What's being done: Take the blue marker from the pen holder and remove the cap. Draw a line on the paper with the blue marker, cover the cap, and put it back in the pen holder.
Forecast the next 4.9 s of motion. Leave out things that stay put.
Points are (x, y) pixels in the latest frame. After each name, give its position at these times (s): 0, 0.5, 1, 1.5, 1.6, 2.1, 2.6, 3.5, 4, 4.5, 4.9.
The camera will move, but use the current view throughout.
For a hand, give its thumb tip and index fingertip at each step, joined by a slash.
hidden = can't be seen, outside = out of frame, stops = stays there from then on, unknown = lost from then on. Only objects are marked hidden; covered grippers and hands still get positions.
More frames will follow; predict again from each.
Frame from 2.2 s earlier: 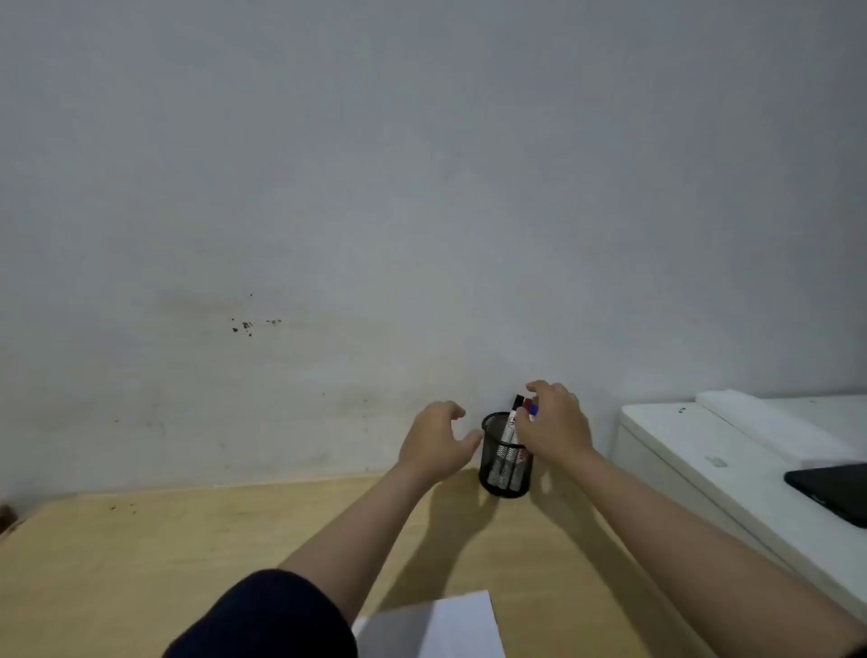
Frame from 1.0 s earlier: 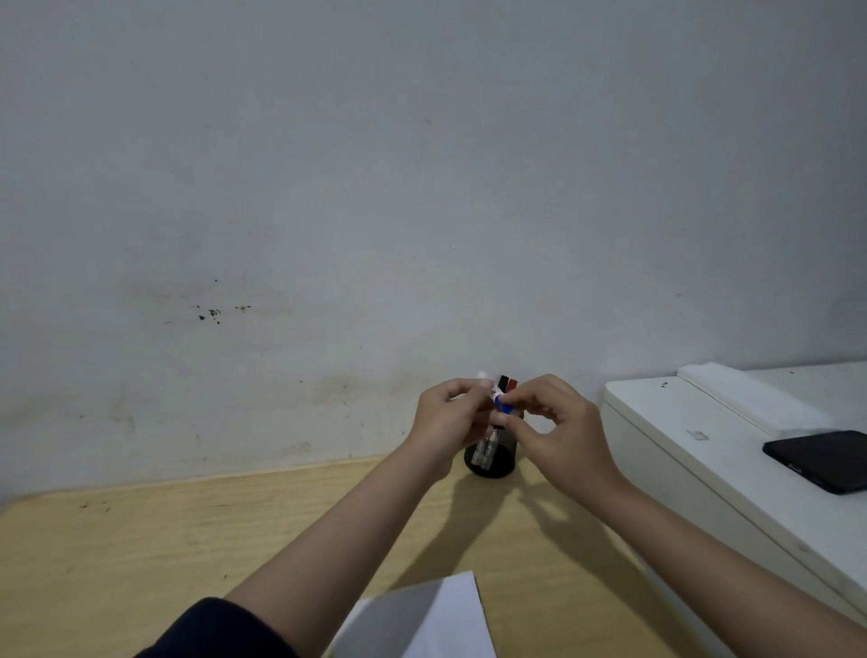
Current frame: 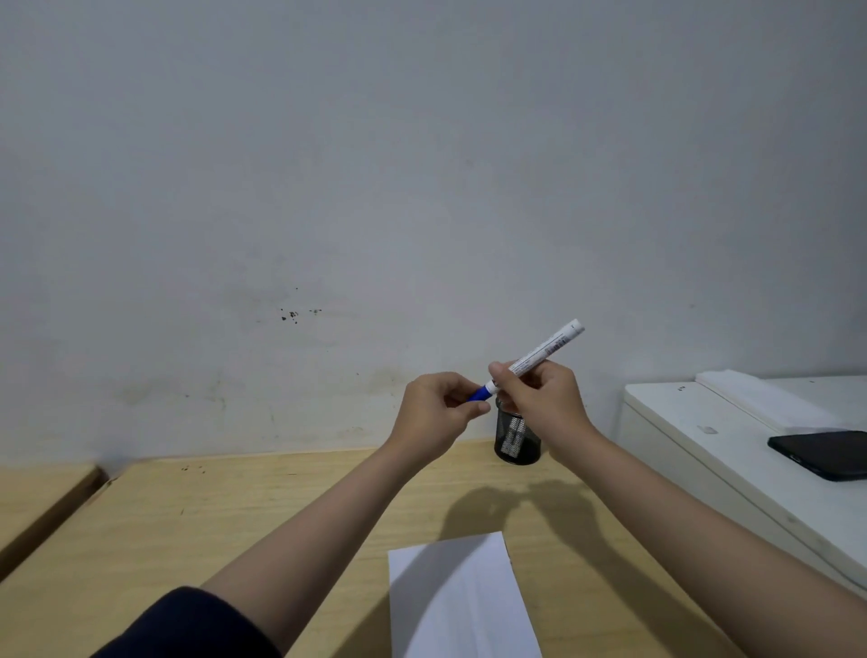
blue marker: (531, 360) (538, 375) (494, 468) (468, 493) (451, 503) (439, 520) (437, 519) (469, 505) (478, 495) (459, 499) (382, 503)
blue marker cap: (478, 395) (429, 450) (413, 483) (396, 517) (396, 517) (396, 517) (396, 517) (395, 513) (397, 488) (375, 504) (345, 485)
left hand: (487, 404)/(484, 396) (421, 449)/(432, 443) (392, 535)/(396, 521) (400, 582)/(388, 564) (400, 592)/(392, 570) (401, 588)/(394, 579) (401, 588)/(393, 580) (403, 517)/(405, 509) (395, 488)/(398, 475) (383, 503)/(384, 495) (368, 481)/(364, 469)
right hand: (492, 363)/(494, 370) (501, 384)/(500, 389) (459, 484)/(460, 485) (416, 503)/(438, 505) (402, 505)/(423, 515) (399, 522)/(420, 535) (403, 535)/(422, 536) (441, 488)/(438, 490) (443, 484)/(438, 490) (413, 489)/(410, 494) (394, 513)/(407, 513)

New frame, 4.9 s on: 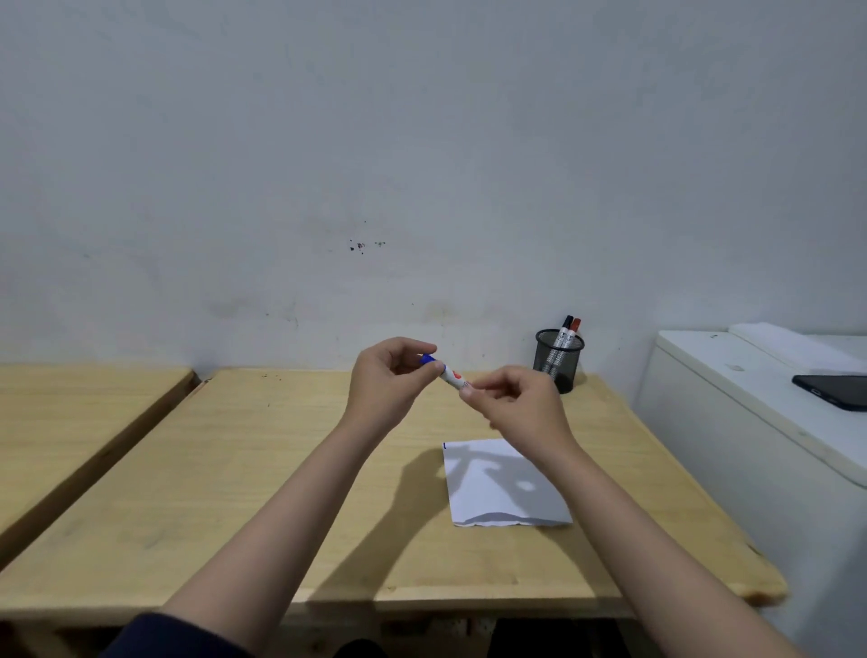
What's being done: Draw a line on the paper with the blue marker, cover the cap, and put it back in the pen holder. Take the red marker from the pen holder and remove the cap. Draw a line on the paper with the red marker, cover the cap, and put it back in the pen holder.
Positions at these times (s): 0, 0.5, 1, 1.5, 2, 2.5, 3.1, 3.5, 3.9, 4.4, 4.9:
blue marker: (454, 379) (547, 366) (594, 308) (568, 351) stops
blue marker cap: (427, 361) (550, 319) (619, 280) (581, 325) stops
red marker: (565, 347) (565, 347) (565, 347) (565, 347) (551, 326) (512, 307) (513, 326) (519, 335) (530, 355) (522, 388) (490, 423)
red marker cap: (576, 324) (576, 324) (576, 324) (576, 324) (562, 306) (491, 344) (469, 359) (473, 367) (444, 397) (437, 417) (438, 416)
left hand: (443, 362)/(440, 353) (510, 338)/(503, 335) (560, 337)/(545, 330) (557, 340)/(542, 332) (541, 322)/(550, 328) (502, 321)/(505, 313) (472, 363)/(473, 362) (467, 364)/(481, 373) (440, 391)/(450, 393) (438, 423)/(436, 401) (455, 466)/(445, 454)
right hand: (463, 387)/(473, 390) (543, 349)/(554, 297) (600, 291)/(617, 271) (568, 325)/(579, 318) (554, 308)/(561, 298) (521, 317)/(532, 299) (481, 323)/(482, 349) (487, 338)/(484, 351) (502, 352)/(496, 365) (489, 392)/(490, 400) (449, 410)/(464, 429)

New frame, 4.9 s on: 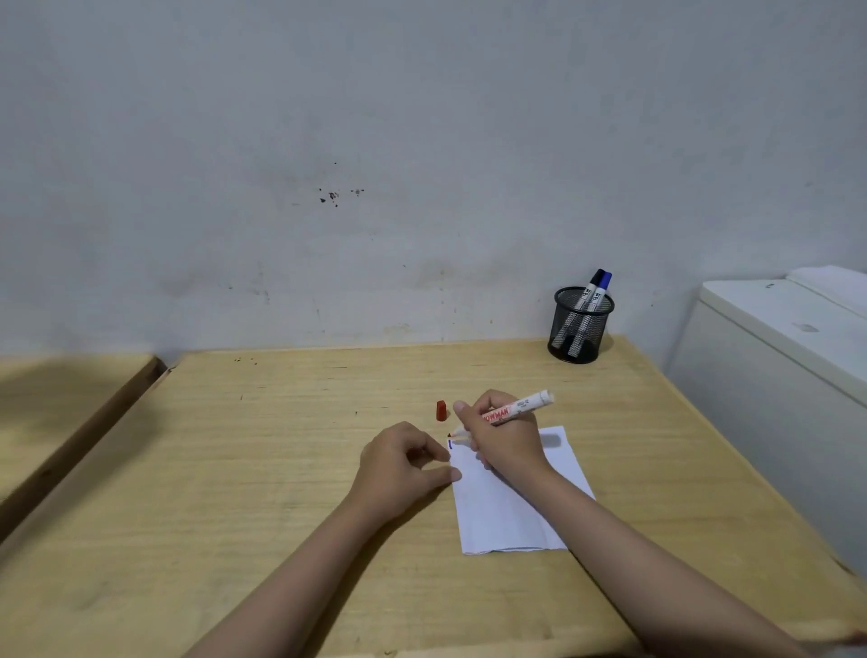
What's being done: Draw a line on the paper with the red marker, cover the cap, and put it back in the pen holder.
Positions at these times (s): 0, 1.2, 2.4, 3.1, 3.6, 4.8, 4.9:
red marker: (505, 414) (508, 416) (519, 386) (552, 350) (555, 343) (624, 261) (616, 281)
red marker cap: (442, 410) (442, 410) (441, 388) (466, 380) (477, 374) (644, 228) (632, 250)
left hand: (465, 474)/(452, 460) (460, 467)/(455, 456) (435, 392)/(442, 380) (463, 395)/(465, 376) (472, 383)/(473, 375) (588, 294)/(572, 286) (589, 294)/(574, 293)
right hand: (455, 403)/(474, 425) (466, 411)/(482, 430) (480, 371)/(489, 389) (527, 342)/(495, 355) (527, 334)/(498, 348) (630, 251)/(647, 217) (618, 274)/(629, 243)

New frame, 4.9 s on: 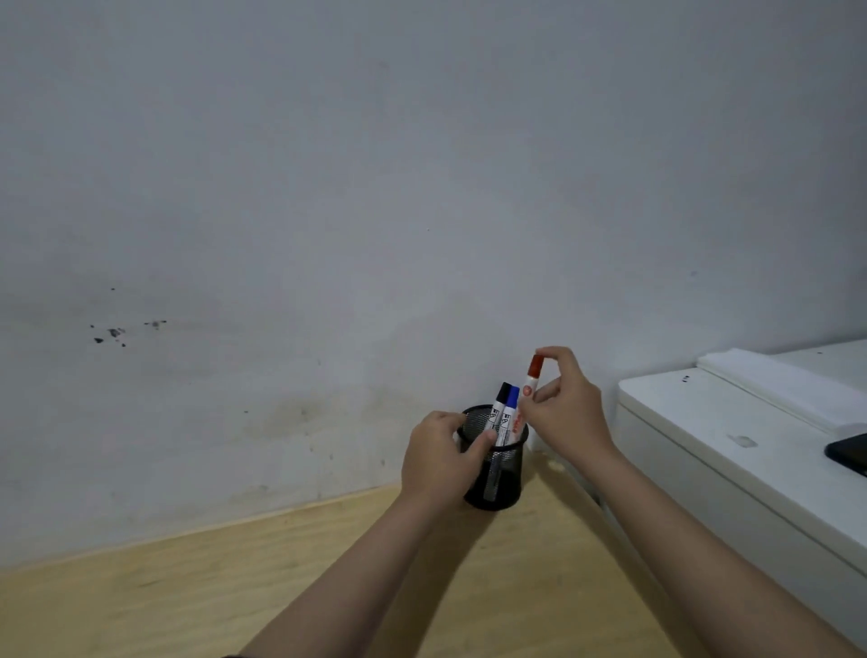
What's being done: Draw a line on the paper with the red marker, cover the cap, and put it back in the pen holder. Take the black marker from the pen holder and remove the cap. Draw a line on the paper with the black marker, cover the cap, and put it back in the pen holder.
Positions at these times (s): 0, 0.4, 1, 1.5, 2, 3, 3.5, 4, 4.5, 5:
red marker: (524, 404) (504, 440) stops
red marker cap: (535, 365) (516, 400) stops
black marker: (492, 425) (493, 424) (474, 427) (415, 610) outside outside outside outside (387, 653) (385, 648)
black marker cap: (504, 392) (504, 390) (481, 405) outside outside outside outside outside stops
left hand: (494, 427)/(477, 423) (498, 431)/(478, 417) (458, 409)/(487, 437) outside outside outside outside outside outside outside
right hand: (525, 394)/(531, 355) (505, 388)/(515, 377) (478, 417)/(476, 403) outside/(445, 595) outside outside outside outside outside outside

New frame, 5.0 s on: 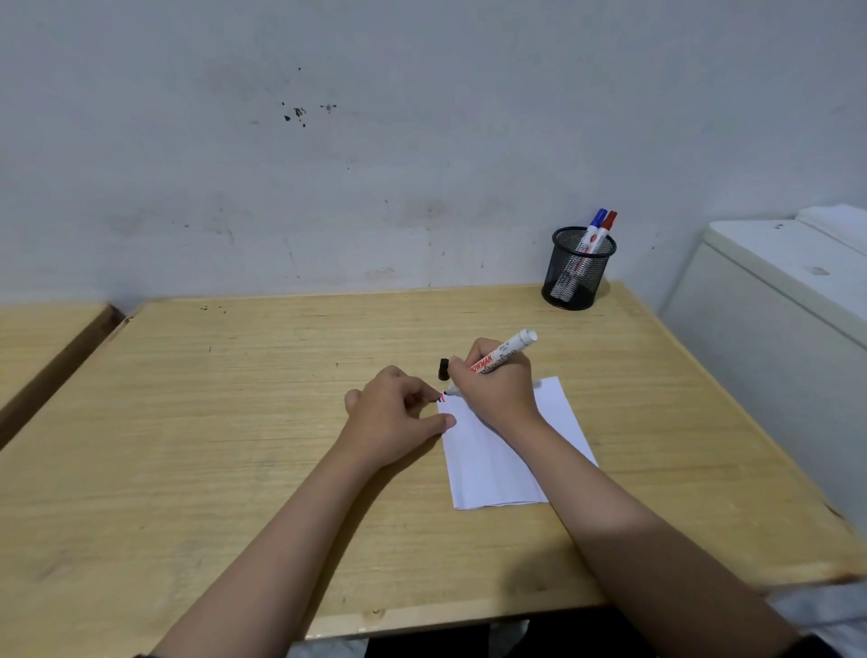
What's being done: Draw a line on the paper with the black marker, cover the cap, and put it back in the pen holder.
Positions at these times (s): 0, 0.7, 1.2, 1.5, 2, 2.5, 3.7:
black marker: (492, 361) (514, 360) (530, 343) (562, 336) (569, 347) (634, 292) (647, 193)
black marker cap: (443, 369) (443, 369) (440, 357) (442, 329) (460, 339) (478, 308) (681, 152)
left hand: (456, 412)/(445, 394) (453, 401)/(439, 394) (437, 358)/(449, 351) (437, 336)/(449, 322) (455, 345)/(470, 329) (478, 314)/(490, 294) (582, 238)/(561, 214)
right hand: (457, 364)/(474, 380) (465, 337)/(480, 356) (492, 321)/(488, 312) (512, 314)/(512, 324) (490, 341)/(495, 336) (586, 288)/(509, 287) (656, 176)/(686, 137)

